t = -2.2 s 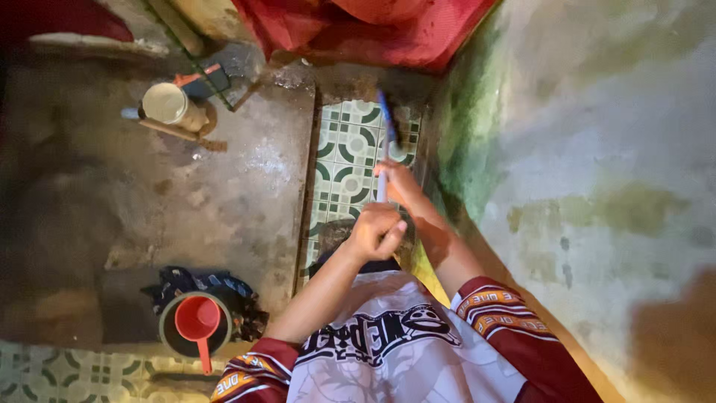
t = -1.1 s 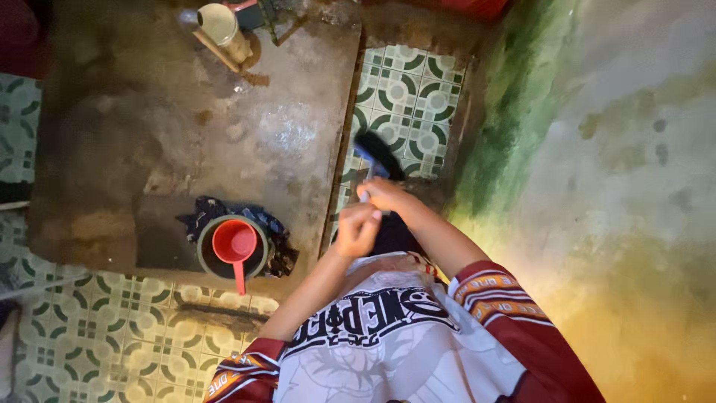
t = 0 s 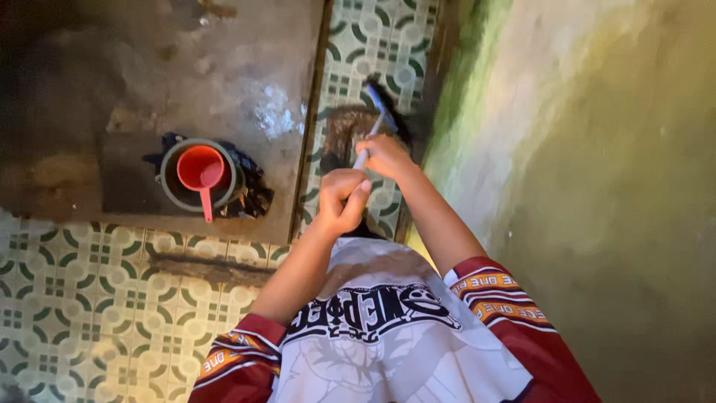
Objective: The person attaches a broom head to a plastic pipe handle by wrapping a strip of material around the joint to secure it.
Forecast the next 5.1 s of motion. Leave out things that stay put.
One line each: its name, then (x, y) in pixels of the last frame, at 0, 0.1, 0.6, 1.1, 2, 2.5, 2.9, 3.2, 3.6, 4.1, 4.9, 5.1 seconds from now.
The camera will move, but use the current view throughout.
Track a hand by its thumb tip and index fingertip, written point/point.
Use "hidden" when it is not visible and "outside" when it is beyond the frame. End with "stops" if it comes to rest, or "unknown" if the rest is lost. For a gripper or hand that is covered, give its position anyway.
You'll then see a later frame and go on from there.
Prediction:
blue broom with black bristles and white handle: (375, 129) (380, 150) (370, 210) (326, 304) outside outside outside outside outside outside outside outside
left hand: (366, 184)/(351, 199) (370, 205)/(355, 219) (369, 288)/(355, 296) (317, 384)/(301, 390) outside outside outside outside outside outside outside outside
right hand: (361, 159)/(363, 156) (365, 178)/(366, 175) (356, 219)/(358, 216) (321, 302)/(328, 300) (311, 371)/(317, 362) outside outside outside outside outside outside outside

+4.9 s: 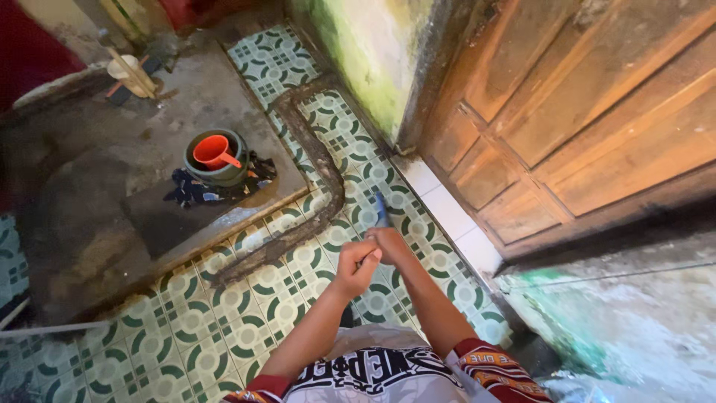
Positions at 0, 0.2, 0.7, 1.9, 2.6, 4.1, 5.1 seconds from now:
blue broom with black bristles and white handle: (380, 218) (415, 241) (383, 267) (479, 338) (507, 347) (301, 342) (287, 328)
left hand: (376, 252)/(365, 264) (391, 263)/(385, 275) (437, 309)/(429, 320) (464, 365)/(449, 375) (472, 368)/(462, 381) outside (234, 382)/(229, 396)
right hand: (366, 246)/(368, 243) (389, 257)/(392, 255) (380, 289)/(379, 284) (434, 333)/(435, 329) (459, 342)/(458, 334) (301, 351)/(299, 341) (282, 336)/(282, 332)

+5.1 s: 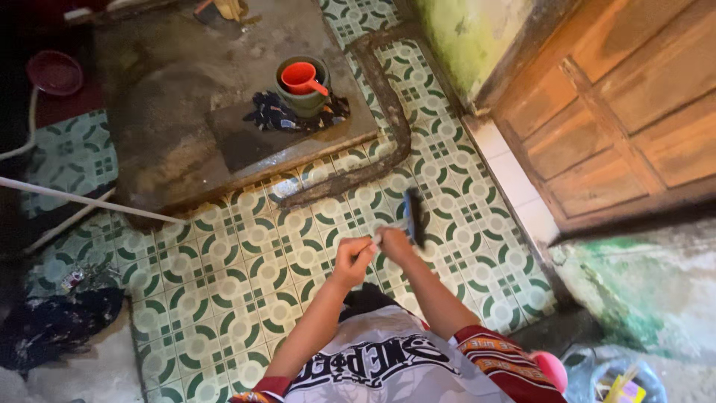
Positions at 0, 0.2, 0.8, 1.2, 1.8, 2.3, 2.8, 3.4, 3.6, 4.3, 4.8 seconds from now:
blue broom with black bristles and white handle: (399, 224) (363, 215) (393, 201) (315, 186) (177, 198) (187, 197) (98, 130) (95, 11) outside outside outside
left hand: (374, 245)/(366, 257) (391, 230)/(383, 239) (380, 215)/(372, 227) (355, 201)/(342, 213) (172, 204)/(172, 214) (128, 209)/(130, 222) (13, 151)/(15, 163) (67, 11)/(57, 27) outside/(76, 5) outside outside
right hand: (377, 241)/(376, 238) (355, 242)/(353, 237) (369, 228)/(372, 223) (327, 215)/(325, 212) (205, 227)/(203, 224) (193, 224)/(197, 220) (138, 170)/(136, 160) (131, 64)/(126, 57) (159, 43)/(155, 36) outside outside

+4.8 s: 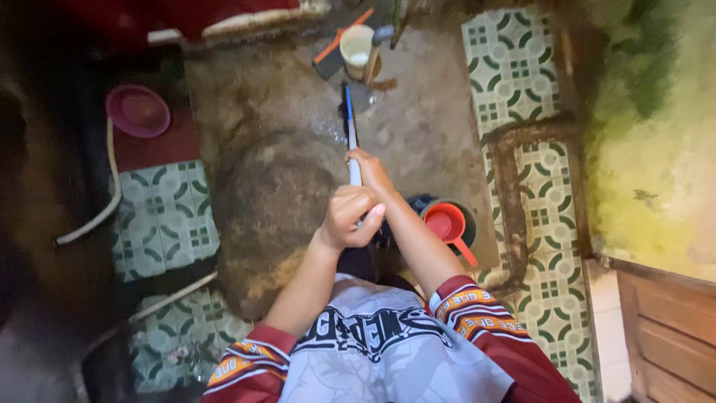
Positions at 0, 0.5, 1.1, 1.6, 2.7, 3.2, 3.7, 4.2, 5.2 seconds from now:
blue broom with black bristles and white handle: (352, 137) (433, 156) (461, 51) (407, 53) (425, 24) (238, 10) outside outside outside
left hand: (380, 207)/(364, 217) (402, 183)/(385, 195) (455, 72)/(436, 90) (462, 43)/(445, 65) outside/(399, 12) outside/(209, 1) outside outside outside
right hand: (355, 165)/(350, 162) (407, 177)/(407, 171) (434, 94)/(428, 89) (393, 96)/(388, 100) (392, 72)/(393, 71) (254, 62)/(256, 67) (210, 48)/(217, 45) (128, 26)/(132, 27) (193, 46)/(197, 39)

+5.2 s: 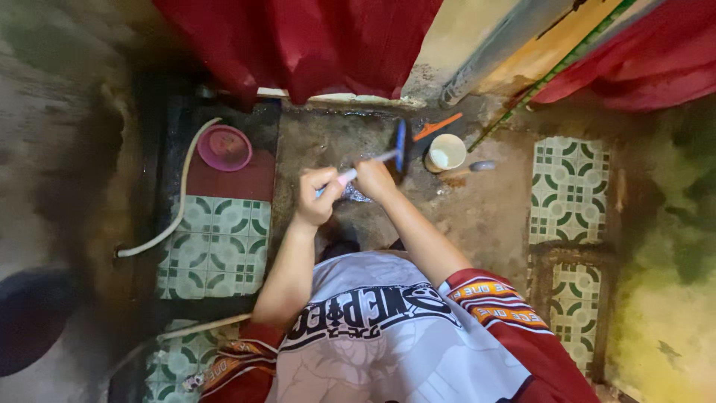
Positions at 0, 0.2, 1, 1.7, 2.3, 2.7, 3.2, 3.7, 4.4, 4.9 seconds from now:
blue broom with black bristles and white handle: (384, 158) (385, 183) (425, 209) (529, 294) (545, 314) (549, 327) (598, 257) (519, 260) (414, 215) (383, 185)
left hand: (340, 182)/(333, 194) (345, 185)/(336, 200) (391, 211)/(382, 219) (525, 315)/(502, 317) (573, 399)/(550, 398) (559, 358)/(538, 359) (599, 305)/(581, 314) (581, 306)/(564, 317) (419, 246)/(410, 255) (355, 210)/(351, 222)
right hand: (354, 182)/(357, 176) (350, 195)/(352, 191) (383, 210)/(383, 207) (472, 279)/(476, 278) (489, 305)/(487, 299) (491, 310)/(486, 311) (543, 259)/(542, 251) (485, 268)/(480, 273) (384, 228)/(385, 223) (363, 203)/(365, 201)

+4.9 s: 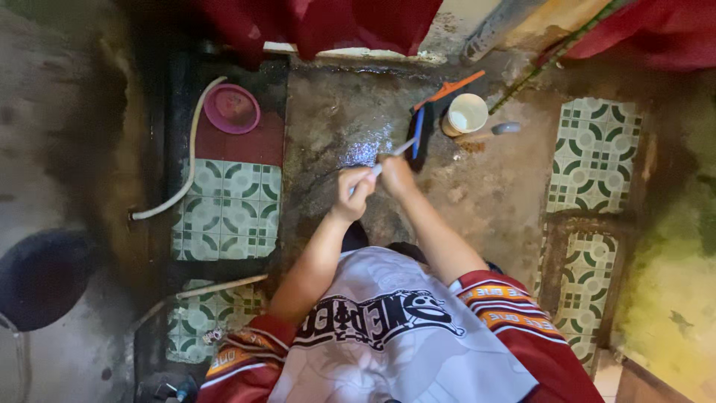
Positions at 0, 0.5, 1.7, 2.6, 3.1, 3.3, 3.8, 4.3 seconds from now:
blue broom with black bristles and white handle: (402, 149) (282, 131) (343, 113) (345, 162) (480, 231) (479, 239) (572, 295) (577, 287)
left hand: (373, 174)/(369, 188) (296, 178)/(291, 188) (328, 155)/(323, 165) (358, 200)/(348, 210) (456, 250)/(445, 260) (483, 283)/(465, 287) (568, 342)/(545, 341) (622, 371)/(598, 367)
right hand: (378, 169)/(380, 168) (292, 162)/(291, 156) (333, 142)/(330, 143) (332, 189)/(331, 182) (433, 226)/(435, 227) (432, 236)/(434, 231) (514, 281)/(516, 279) (520, 275)/(520, 269)

